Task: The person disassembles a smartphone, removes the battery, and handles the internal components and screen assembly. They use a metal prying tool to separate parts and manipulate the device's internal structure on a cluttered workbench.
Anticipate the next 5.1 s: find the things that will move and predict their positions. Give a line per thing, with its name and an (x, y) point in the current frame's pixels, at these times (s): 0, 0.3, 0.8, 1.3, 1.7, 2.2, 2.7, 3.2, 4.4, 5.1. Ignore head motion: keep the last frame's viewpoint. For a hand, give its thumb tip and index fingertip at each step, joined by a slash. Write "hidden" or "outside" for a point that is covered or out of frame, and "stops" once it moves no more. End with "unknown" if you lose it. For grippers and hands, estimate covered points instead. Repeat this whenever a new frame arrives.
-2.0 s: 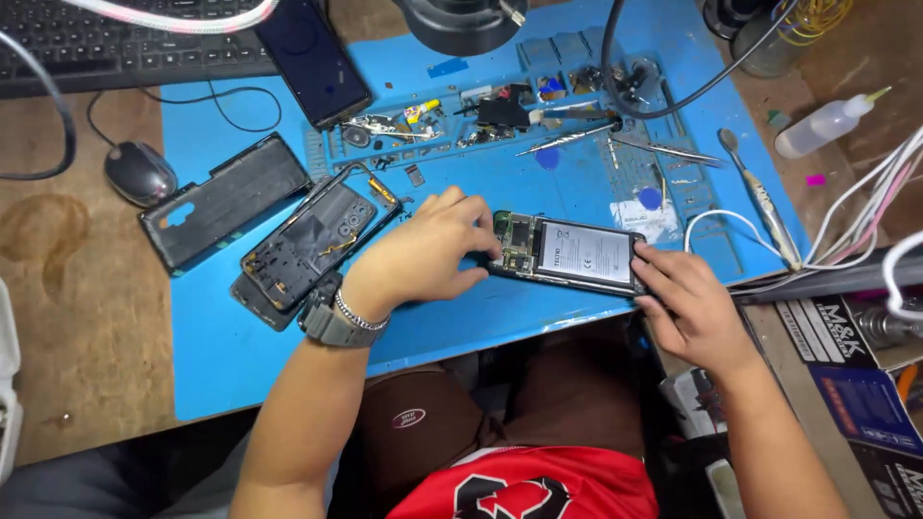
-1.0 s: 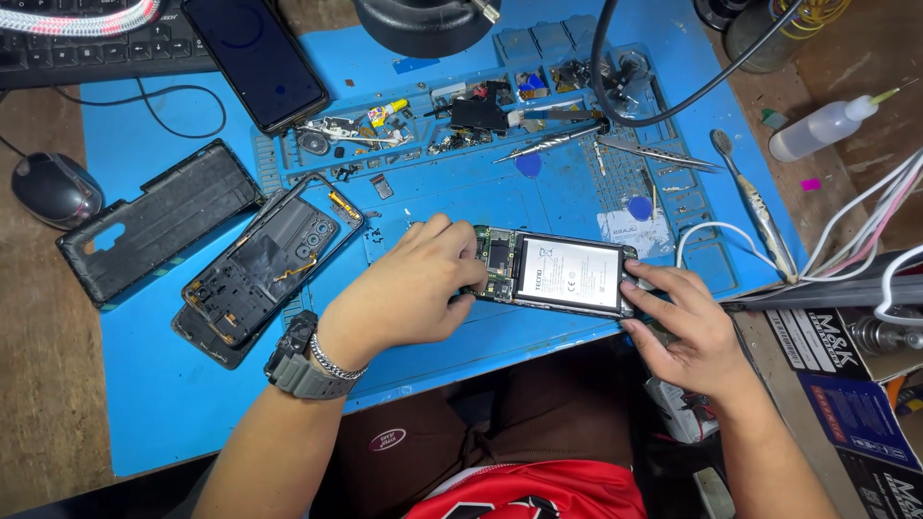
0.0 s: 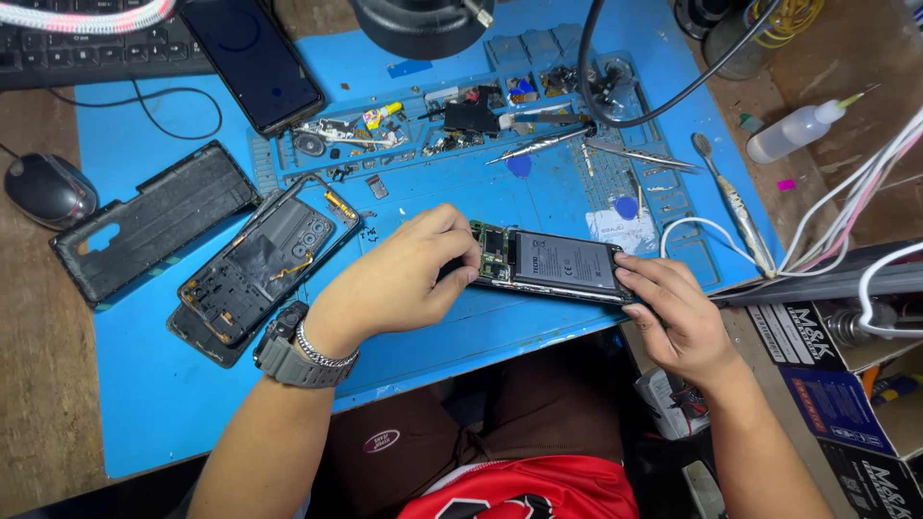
opened smartphone chassis with green circuit board: (545, 264) (546, 265) (538, 270) (536, 270) (528, 272) (538, 270) (541, 272) (540, 274) (523, 272) (526, 272)
phone battery with white label: (564, 264) (564, 265) (555, 272) (552, 270) (543, 274) (556, 272) (559, 271) (559, 274) (536, 277) (539, 275)
white charging cable: (707, 222) (707, 222) (707, 222) (707, 222) (707, 222) (713, 229) (725, 231) (723, 346) hidden hidden
left hand: (470, 273)/(461, 281) (470, 273)/(465, 267) (463, 290)/(462, 277) (468, 294)/(457, 280) (467, 293)/(471, 265) (468, 295)/(475, 267) (467, 293)/(479, 262) (466, 296)/(477, 264) (458, 293)/(463, 272) (456, 291)/(460, 273)
right hand: (625, 301)/(614, 272) (627, 302)/(610, 272) (606, 316)/(596, 286) (575, 309)/(570, 246) (554, 242)/(529, 246) (627, 290)/(626, 276) (633, 299)/(640, 292) (699, 435)/(682, 434) (478, 225)/(472, 242) (470, 206)/(471, 233)

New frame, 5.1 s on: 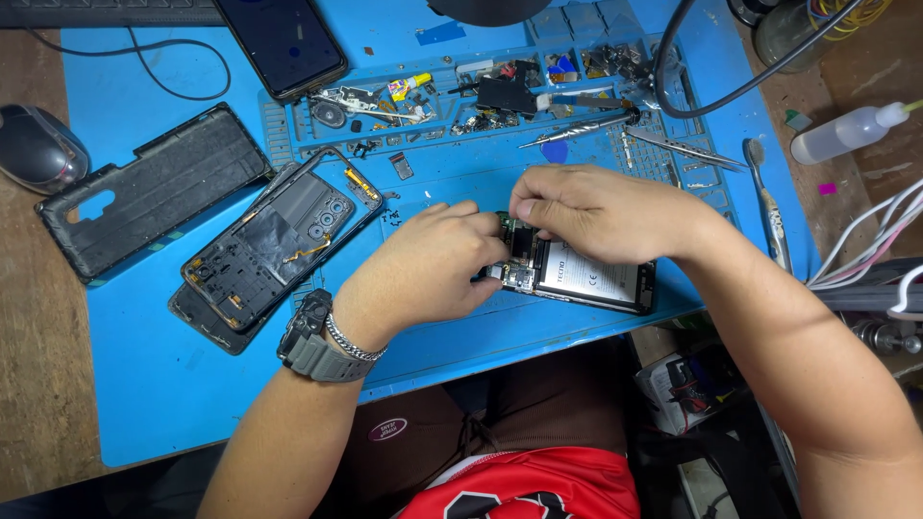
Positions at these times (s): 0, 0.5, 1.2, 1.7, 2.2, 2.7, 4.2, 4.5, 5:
opened smartphone chassis with green circuit board: (574, 270) (576, 268) (572, 267) (572, 265) (562, 267) (553, 264) (567, 279) (572, 283) (589, 277)
phone battery with white label: (588, 274) (590, 273) (591, 269) (592, 267) (578, 267) (581, 274) (601, 271) (607, 264) (728, 200)
left hand: (492, 285)/(496, 265) (493, 283)/(496, 266) (499, 284)/(509, 265) (512, 285)/(519, 267) (495, 282)/(497, 267) (513, 297)/(512, 255) (536, 299)/(543, 232) (543, 252)/(554, 228) (594, 256)/(577, 207)
right hand: (522, 196)/(515, 224) (501, 196)/(505, 225) (592, 310)/(584, 232) (586, 307)/(587, 228) (570, 260)/(553, 234) (570, 282)/(555, 262) (577, 249)/(573, 245) (579, 250)/(581, 231) (718, 208)/(723, 239)

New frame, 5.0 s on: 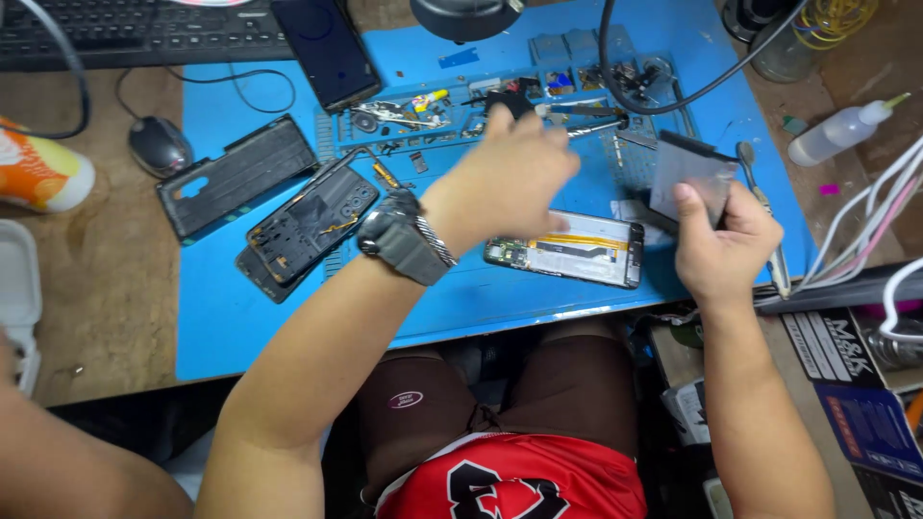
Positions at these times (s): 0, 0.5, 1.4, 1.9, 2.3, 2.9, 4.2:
opened smartphone chassis with green circuit board: (565, 248) (565, 247) (329, 206) (319, 212) stops
phone battery with white label: (691, 180) (708, 183) (682, 190) (583, 222) (532, 196) (530, 188) (538, 205)
left hand: (568, 228)/(556, 188) (545, 280)/(543, 229) (336, 244)/(304, 204) (486, 187)/(486, 163) (512, 195)/(503, 124) (509, 212)/(508, 186) (494, 183)/(515, 197)
right hand: (681, 187)/(689, 216) (699, 181)/(704, 206) (671, 192)/(680, 205) (583, 218)/(579, 212) (548, 209)/(551, 171) (557, 196)/(591, 138) (557, 228)/(555, 212)

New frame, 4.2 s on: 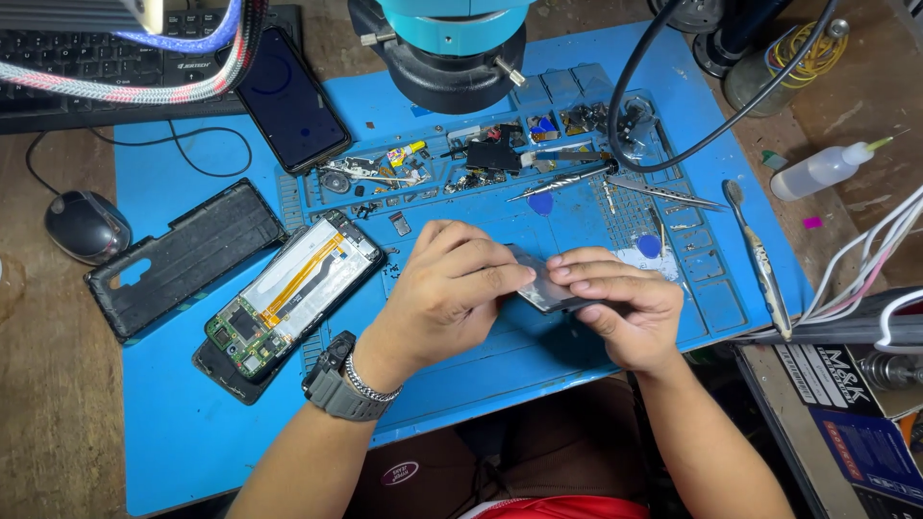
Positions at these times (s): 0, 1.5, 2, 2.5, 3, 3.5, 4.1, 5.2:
phone battery with white label: (555, 288) (539, 285) (548, 317) (541, 315) (537, 315) (549, 305) (551, 305) (538, 315)
left hand: (504, 267)/(531, 284) (524, 291)/(524, 282) (531, 296)/(534, 291) (512, 287)/(528, 273) (509, 285)/(528, 276) (502, 275)/(515, 275) (526, 285)/(521, 287) (536, 310)/(523, 309)
right hand: (577, 311)/(572, 292) (570, 286)/(571, 263) (543, 294)/(529, 293) (532, 300)/(528, 306) (535, 299)/(534, 313) (545, 281)/(545, 300) (553, 302)/(550, 301) (541, 327)/(532, 327)

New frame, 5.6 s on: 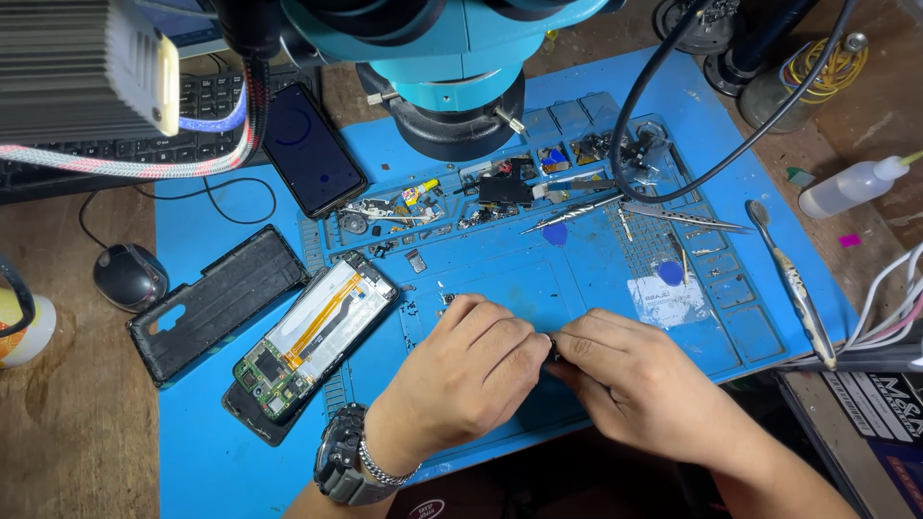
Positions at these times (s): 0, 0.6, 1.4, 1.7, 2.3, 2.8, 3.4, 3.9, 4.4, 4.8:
phone battery with white label: (554, 355) (554, 352) (554, 348) (551, 337) (545, 348) (547, 353) (550, 354) (546, 363) (537, 364) (534, 356)
metal tweezers with perforated handle: (685, 218) (685, 218) (685, 218) (666, 215) (796, 350) (721, 347) (719, 349) (697, 342) (685, 320) (739, 251)
left hand: (540, 348)/(541, 344) (544, 354)/(526, 364) (544, 352)/(536, 311) (548, 344)/(537, 326) (545, 356)/(549, 337) (549, 362)/(553, 347) (550, 363)/(554, 351) (563, 373)/(562, 358) (569, 366)/(557, 366) (537, 332)/(534, 335)
right hand: (555, 361)/(549, 360) (558, 362)/(551, 373) (563, 345)/(557, 344) (692, 244)/(671, 228) (714, 342)/(734, 323) (675, 350)/(688, 338) (673, 351)/(687, 341) (662, 348)/(673, 337) (649, 318)/(657, 312) (706, 262)/(697, 244)

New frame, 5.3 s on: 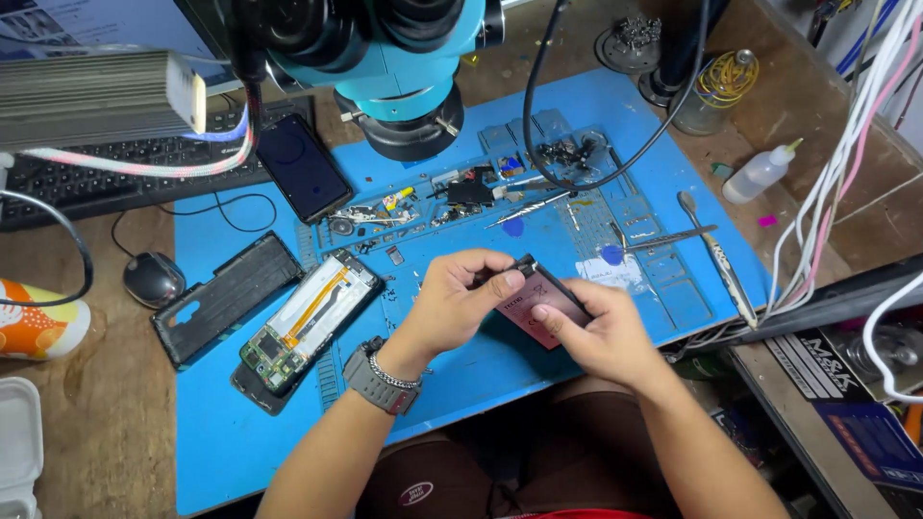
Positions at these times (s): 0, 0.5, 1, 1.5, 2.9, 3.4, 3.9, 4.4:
phone battery with white label: (542, 304) (520, 303) (522, 309) (530, 313) (519, 309) (525, 304) (524, 308) (524, 324)
left hand: (518, 269)/(523, 274) (487, 273)/(492, 267) (489, 284)/(498, 286) (486, 297)/(493, 294) (467, 284)/(477, 279) (479, 289)/(486, 287) (473, 287)/(484, 274) (486, 301)/(486, 304)
right hand: (539, 305)/(540, 285) (522, 309)/(523, 317) (530, 317)/(530, 322) (534, 327)/(537, 319) (531, 317)/(539, 318) (528, 315)/(544, 324) (529, 315)/(547, 328) (537, 332)/(539, 335)

